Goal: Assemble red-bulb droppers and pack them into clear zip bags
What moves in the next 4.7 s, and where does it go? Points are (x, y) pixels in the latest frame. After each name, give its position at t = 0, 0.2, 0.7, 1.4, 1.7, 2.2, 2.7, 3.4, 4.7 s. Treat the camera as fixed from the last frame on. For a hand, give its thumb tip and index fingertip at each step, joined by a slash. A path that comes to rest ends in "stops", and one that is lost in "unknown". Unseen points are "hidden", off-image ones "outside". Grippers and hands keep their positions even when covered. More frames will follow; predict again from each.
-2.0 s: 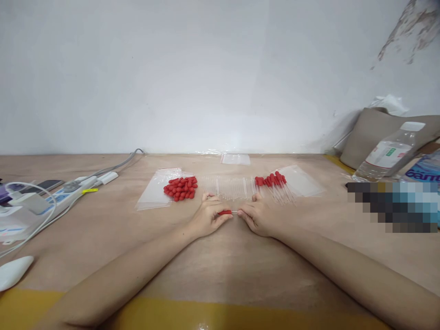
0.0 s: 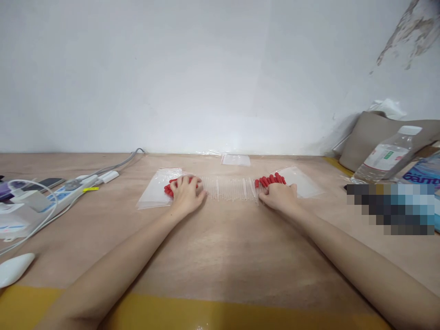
red rubber bulb: hidden hidden hidden (223, 211) (225, 209) (223, 203) (227, 206) (229, 210) (276, 176)
clear glass dropper tube: hidden (257, 192) (240, 196) (237, 209) (236, 208) (237, 204) (237, 207) (238, 209) (281, 186)
left hand: (206, 191)/(201, 184) (198, 187)/(192, 183) (197, 186)/(197, 190) (220, 208)/(228, 204) (226, 212)/(231, 207) (224, 205)/(226, 204) (228, 208)/(232, 205) (230, 211)/(232, 208) (221, 206)/(214, 195)
right hand: (261, 187)/(270, 200) (260, 187)/(271, 199) (250, 200)/(252, 204) (244, 209)/(247, 212) (243, 211)/(243, 210) (244, 205)/(243, 207) (243, 207)/(238, 206) (244, 209)/(240, 211) (277, 181)/(276, 181)

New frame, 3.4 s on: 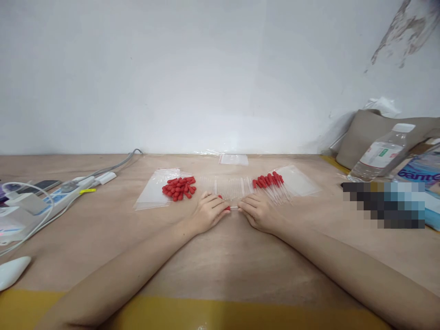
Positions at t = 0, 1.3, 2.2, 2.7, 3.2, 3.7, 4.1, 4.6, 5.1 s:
red rubber bulb: (227, 209) (274, 175) hidden hidden hidden hidden hidden hidden hidden
clear glass dropper tube: (236, 208) (278, 184) hidden hidden hidden hidden hidden hidden hidden
red rubber bulb: hidden hidden (209, 194) (217, 197) (222, 198) (225, 200) (226, 204) stops
clear glass dropper tube: hidden hidden (254, 191) (236, 195) (235, 200) (234, 201) (235, 204) stops
left hand: (228, 211)/(230, 207) (219, 205)/(213, 195) (210, 196)/(214, 191) (219, 200)/(221, 197) (225, 201)/(227, 196) (226, 203)/(230, 199) (227, 207)/(231, 205) stops
right hand: (242, 208)/(238, 210) (274, 180)/(273, 179) (261, 191)/(264, 198) (245, 198)/(242, 196) (241, 203)/(235, 200) (239, 204)/(233, 201) (242, 203)/(235, 203) (239, 204)/(236, 205) (233, 204)/(233, 207)

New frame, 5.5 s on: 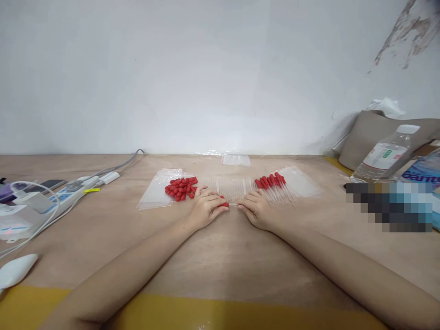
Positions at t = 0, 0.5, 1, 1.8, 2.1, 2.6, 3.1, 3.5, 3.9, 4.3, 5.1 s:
red rubber bulb: (224, 205) (245, 178) (259, 180) hidden hidden hidden hidden hidden hidden hidden hidden
clear glass dropper tube: (235, 204) (256, 186) hidden hidden hidden hidden hidden hidden hidden hidden hidden
clear glass dropper tube: hidden hidden hidden hidden (253, 190) (248, 180) (235, 199) (234, 197) (234, 198) (233, 200) (234, 204)
left hand: (229, 208)/(228, 204) (223, 201)/(226, 190) (223, 203)/(225, 202) (225, 203)/(226, 198) (224, 203)/(227, 199) (223, 200)/(225, 199) (221, 200)/(224, 197) (221, 199)/(224, 197) (221, 200)/(224, 198) (224, 204)/(227, 201) (226, 207)/(229, 203)
right hand: (240, 206)/(238, 207) (256, 189)/(256, 193) (260, 188)/(261, 190) (259, 191)/(262, 194) (256, 190)/(260, 192) (253, 186)/(253, 187) (246, 203)/(239, 200) (247, 201)/(240, 198) (246, 201)/(238, 198) (242, 202)/(236, 199) (243, 206)/(236, 204)

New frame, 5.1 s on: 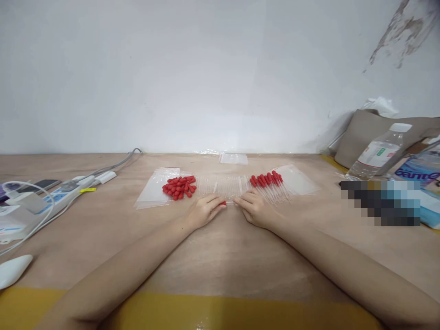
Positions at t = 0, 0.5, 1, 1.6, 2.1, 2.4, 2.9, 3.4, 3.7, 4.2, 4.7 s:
red rubber bulb: (223, 203) (224, 203) (225, 203) (223, 205) (266, 174) (268, 175) hidden hidden hidden hidden hidden
clear glass dropper tube: (232, 203) (231, 203) (231, 202) (232, 205) (272, 183) hidden hidden hidden hidden hidden hidden
red rubber bulb: hidden hidden hidden hidden hidden hidden hidden hidden (194, 185) (219, 199) (222, 199)
clear glass dropper tube: hidden hidden hidden hidden hidden hidden hidden (246, 188) (239, 188) (232, 196) (231, 199)
left hand: (224, 206)/(226, 201) (226, 207)/(230, 202) (226, 207)/(231, 201) (226, 208)/(229, 204) (216, 200)/(214, 193) (218, 199)/(213, 195) (206, 186)/(200, 186) (194, 185)/(189, 186) (197, 186)/(196, 187) (225, 203)/(224, 198) (224, 202)/(226, 200)
right hand: (240, 204)/(233, 203) (243, 204)/(231, 201) (239, 205)/(229, 204) (238, 205)/(229, 204) (273, 180)/(271, 179) (262, 184)/(265, 187) (255, 189)/(258, 197) (249, 190)/(251, 191) (245, 193)/(243, 191) (241, 199)/(235, 196) (237, 202)/(232, 199)

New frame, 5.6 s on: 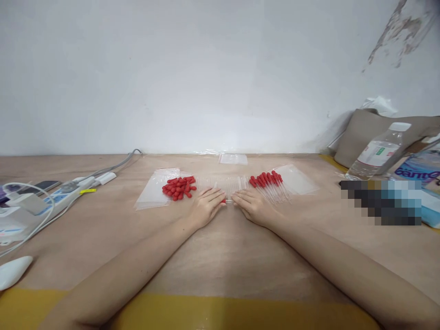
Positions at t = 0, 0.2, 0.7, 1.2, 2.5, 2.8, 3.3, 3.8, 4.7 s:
red rubber bulb: (223, 202) (224, 203) (222, 202) (265, 171) (267, 173) hidden hidden hidden hidden
clear glass dropper tube: (230, 201) (230, 203) (231, 202) (272, 180) hidden hidden hidden hidden hidden
red rubber bulb: hidden hidden hidden hidden hidden (191, 183) (203, 186) (217, 196) (221, 199)
clear glass dropper tube: hidden hidden hidden hidden hidden (247, 184) (236, 196) (237, 194) (234, 199)
left hand: (224, 204)/(228, 197) (226, 206)/(229, 200) (226, 208)/(227, 197) (214, 201)/(212, 194) (192, 184)/(190, 183) (196, 187)/(196, 187) (204, 188)/(207, 187) (218, 199)/(221, 188) (225, 202)/(228, 199)
right hand: (237, 204)/(229, 200) (238, 205)/(228, 202) (235, 204)/(228, 202) (271, 176)/(270, 176) (250, 187)/(251, 189) (251, 184)/(252, 190) (250, 196)/(244, 196) (244, 197)/(239, 195) (238, 204)/(231, 199)

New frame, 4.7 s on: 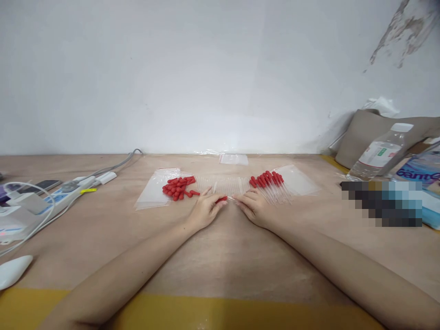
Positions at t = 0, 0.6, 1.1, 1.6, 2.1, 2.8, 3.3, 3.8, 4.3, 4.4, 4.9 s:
red rubber bulb: (222, 199) (226, 206) (226, 206) (229, 210) (226, 203) (226, 209) (224, 204) (259, 178) hidden hidden hidden
clear glass dropper tube: (234, 199) (234, 206) (234, 207) (234, 211) (237, 203) (234, 210) (236, 205) hidden hidden hidden hidden
red rubber bulb: (195, 193) (195, 193) (195, 193) (195, 193) (195, 193) (195, 193) (195, 193) (195, 193) (195, 193) (192, 193) (200, 186)
left hand: (225, 202)/(228, 199) (228, 209)/(232, 205) (227, 209)/(231, 206) (230, 212)/(232, 211) (226, 209)/(226, 200) (230, 212)/(230, 210) (227, 210)/(227, 197) (219, 203)/(212, 189) (204, 192)/(199, 185) (200, 193)/(196, 188) (203, 189)/(204, 189)
right hand: (239, 204)/(232, 199) (240, 206)/(233, 204) (238, 207)/(236, 208) (234, 209)/(237, 214) (237, 206)/(233, 207) (236, 210)/(235, 215) (237, 203)/(234, 208) (260, 186)/(257, 184) (250, 188)/(253, 190) (250, 188)/(251, 188) (249, 184)/(249, 186)

